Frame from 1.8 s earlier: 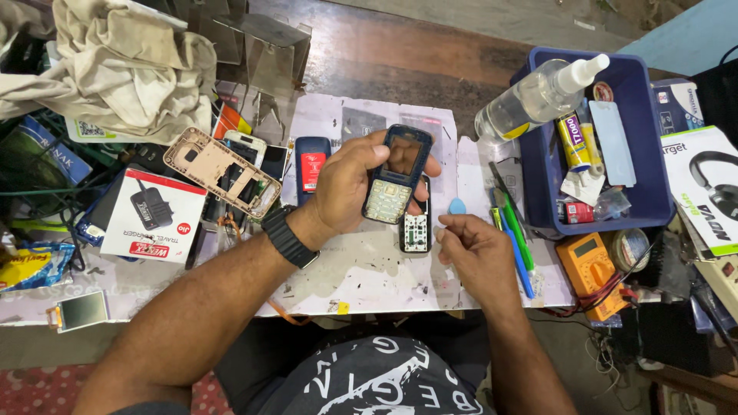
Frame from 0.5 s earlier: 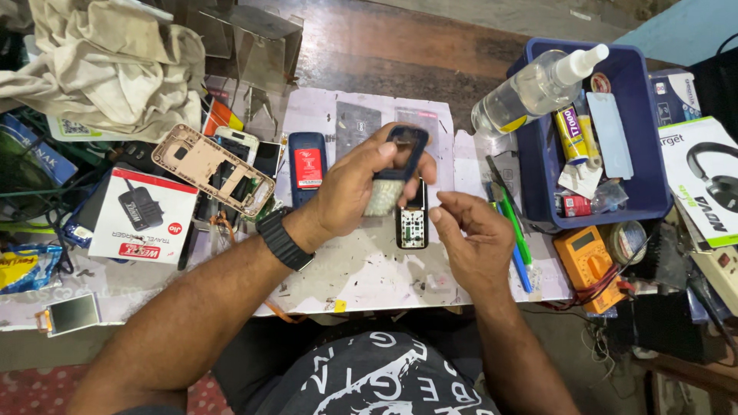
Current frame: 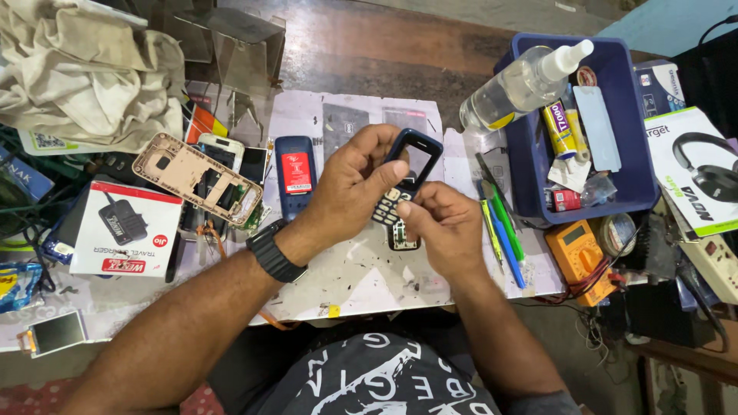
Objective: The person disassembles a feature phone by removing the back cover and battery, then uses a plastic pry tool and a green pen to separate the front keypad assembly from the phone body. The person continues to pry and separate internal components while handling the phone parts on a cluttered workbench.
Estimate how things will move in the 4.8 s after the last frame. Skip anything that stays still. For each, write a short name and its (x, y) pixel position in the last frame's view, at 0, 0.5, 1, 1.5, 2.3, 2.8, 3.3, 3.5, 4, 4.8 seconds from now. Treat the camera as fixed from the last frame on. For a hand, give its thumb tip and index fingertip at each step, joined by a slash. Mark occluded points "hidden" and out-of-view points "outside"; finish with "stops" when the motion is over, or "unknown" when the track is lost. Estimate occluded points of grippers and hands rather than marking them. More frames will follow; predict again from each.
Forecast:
blue phone front housing with keypad: (406, 179) (406, 188) (406, 194) (406, 193) (338, 154) (304, 109) (328, 123) (346, 144) (347, 159) (337, 153)
green utility knife: (505, 221) (505, 221) (505, 221) (505, 221) (505, 221) (505, 221) (505, 221) (505, 221) (500, 214) (457, 199)
left hand: (406, 168)/(409, 144) (408, 180)/(413, 160) (406, 185)/(415, 164) (415, 188)/(420, 155) (326, 123)/(364, 117) (277, 61)/(319, 84) (299, 75)/(341, 97) (331, 100)/(372, 105) (336, 119)/(376, 122) (324, 118)/(359, 118)
right hand: (401, 206)/(405, 209) (408, 217)/(414, 221) (406, 222)/(413, 224) (402, 217)/(407, 218) (490, 227)/(496, 218) (369, 258)/(369, 249) (351, 263)/(354, 257) (383, 249)/(391, 243) (498, 241)/(508, 226) (451, 219)/(457, 208)

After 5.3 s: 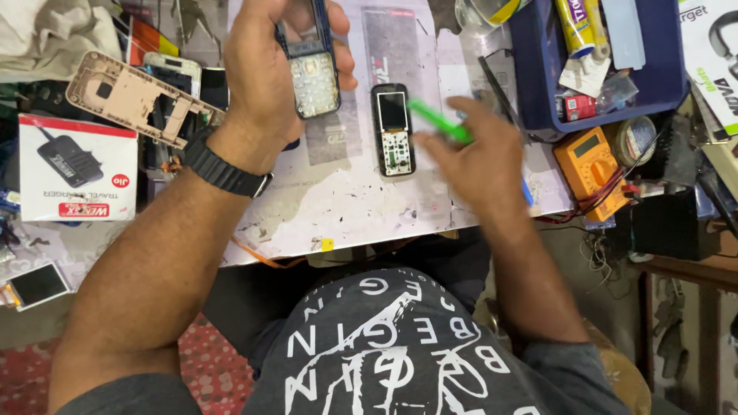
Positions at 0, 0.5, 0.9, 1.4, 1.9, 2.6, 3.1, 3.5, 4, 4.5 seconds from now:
blue phone front housing with keypad: (309, 52) (324, 68) (358, 100) (364, 105) (364, 108) (366, 99) (384, 112) (390, 125) (388, 119) (380, 110)
green utility knife: (444, 123) (452, 103) (558, 94) (567, 133) (541, 134) (519, 96) (542, 170) (475, 164) (485, 162) (501, 170)
left hand: outside/(323, 14) (299, 17)/(350, 8) (361, 88)/(395, 60) (364, 102)/(390, 76) (364, 109)/(389, 82) (376, 91)/(399, 66) (388, 102)/(415, 82) (395, 116)/(420, 98) (391, 112)/(413, 103) (380, 98)/(398, 87)
right hand: (417, 137)/(447, 101) (445, 128)/(464, 103) (543, 130)/(543, 101) (529, 135)/(539, 111) (513, 147)/(531, 110) (509, 117)/(503, 101) (503, 167)/(512, 123) (453, 142)/(458, 117) (459, 141)/(478, 120) (471, 144)/(491, 122)

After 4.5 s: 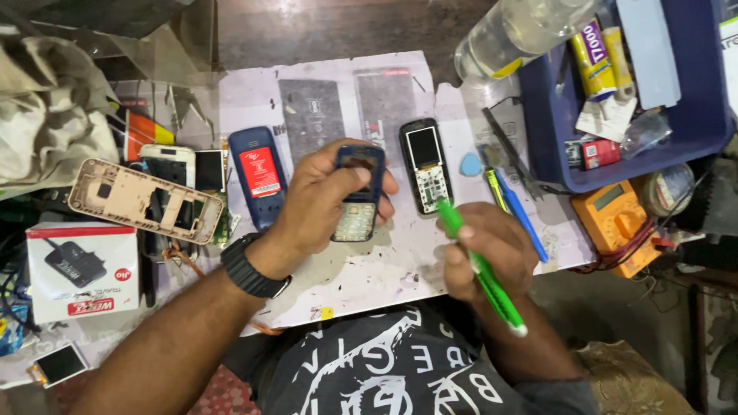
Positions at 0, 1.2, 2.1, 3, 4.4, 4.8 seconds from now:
blue phone front housing with keypad: (357, 194) (338, 152) stops
black phone body with screen and exposed circuit board: (427, 167) (441, 179) (385, 254) (376, 267) stops
green utility knife: (480, 266) (482, 239) (537, 241) (491, 185) (499, 198) (498, 194)
left hand: (361, 175)/(379, 163) (398, 149)/(368, 108) (410, 240)/(421, 228) (404, 283)/(402, 267) stops
right hand: (449, 235)/(467, 220) (438, 226)/(482, 206) (497, 244)/(493, 208) (457, 218)/(452, 203) (441, 227)/(451, 209) (441, 227)/(450, 209)

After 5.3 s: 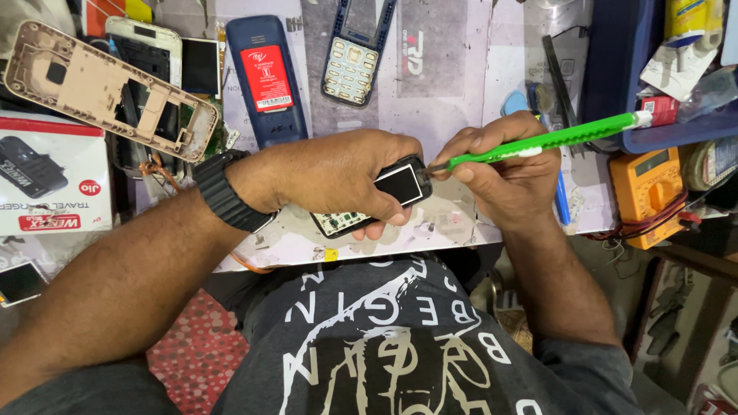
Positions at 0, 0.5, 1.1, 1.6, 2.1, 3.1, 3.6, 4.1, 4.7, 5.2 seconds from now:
green utility knife: (544, 142) (544, 149) (545, 154) (544, 152) (546, 145) (545, 147) (545, 146) (560, 124) (458, 123) (458, 123)
right hand: (463, 166)/(481, 145) (460, 172)/(477, 152) (461, 174)/(478, 153) (461, 177)/(478, 157) (468, 171)/(484, 151) (463, 171)/(480, 152) (459, 178)/(477, 160) (483, 162)/(487, 141) (430, 193)/(431, 170) (423, 183)/(428, 173)

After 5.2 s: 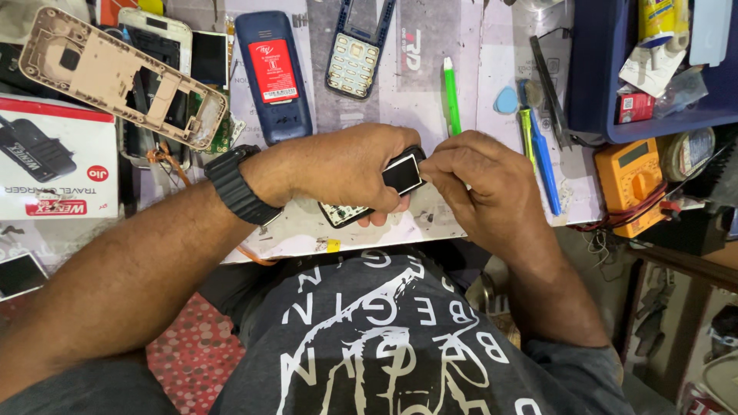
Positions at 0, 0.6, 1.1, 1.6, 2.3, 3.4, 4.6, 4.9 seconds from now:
black phone body with screen and exposed circuit board: (372, 188) (377, 186) (379, 182) (384, 178) (383, 176) (381, 174) (385, 179) (394, 172)
green utility knife: (452, 104) (452, 104) (452, 104) (468, 117) (650, 68) outside outside outside
blue-handled brush: (542, 157) (542, 157) (542, 157) (542, 157) (542, 157) (542, 157) (542, 157) (541, 127)
left hand: (397, 206)/(404, 187) (393, 208)/(405, 188) (396, 208)/(409, 187) (413, 198)/(413, 181) (417, 193)/(415, 175) (417, 195)/(416, 174) (416, 178)/(423, 178) (408, 191)/(451, 144)
right hand: (425, 173)/(430, 162) (454, 246)/(462, 242) (474, 210)/(481, 204) (458, 165)/(468, 130) (577, 152)/(614, 82) outside (556, 159)/(566, 147) (536, 146)/(554, 117)

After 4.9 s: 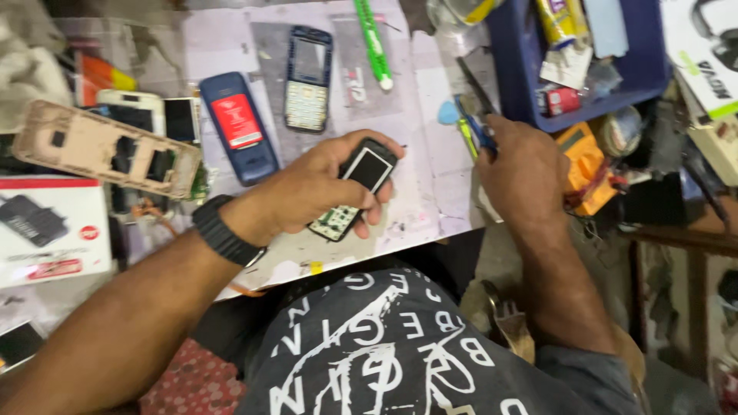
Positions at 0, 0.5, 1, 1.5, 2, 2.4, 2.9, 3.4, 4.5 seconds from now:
black phone body with screen and exposed circuit board: (353, 189) (356, 195) (357, 192) (358, 199) (353, 197) (356, 199) (354, 199) (355, 197) (344, 165)
blue-handled brush: (479, 130) (451, 170) (424, 169) (444, 182) (434, 176) (420, 168) (431, 183) (438, 171) (417, 196)
left hand: (368, 203)/(398, 158) (386, 213)/(409, 165) (388, 212)/(404, 170) (392, 218)/(406, 180) (391, 215)/(399, 181) (393, 218)/(395, 191) (393, 214)/(404, 181) (391, 213)/(404, 177) (326, 108)/(381, 127)
right hand: (482, 148)/(490, 121) (454, 181)/(447, 148) (433, 189)/(414, 162) (448, 191)/(425, 168) (443, 189)/(418, 169) (432, 185)/(410, 165) (436, 193)/(412, 172) (440, 185)/(426, 163) (410, 208)/(412, 178)

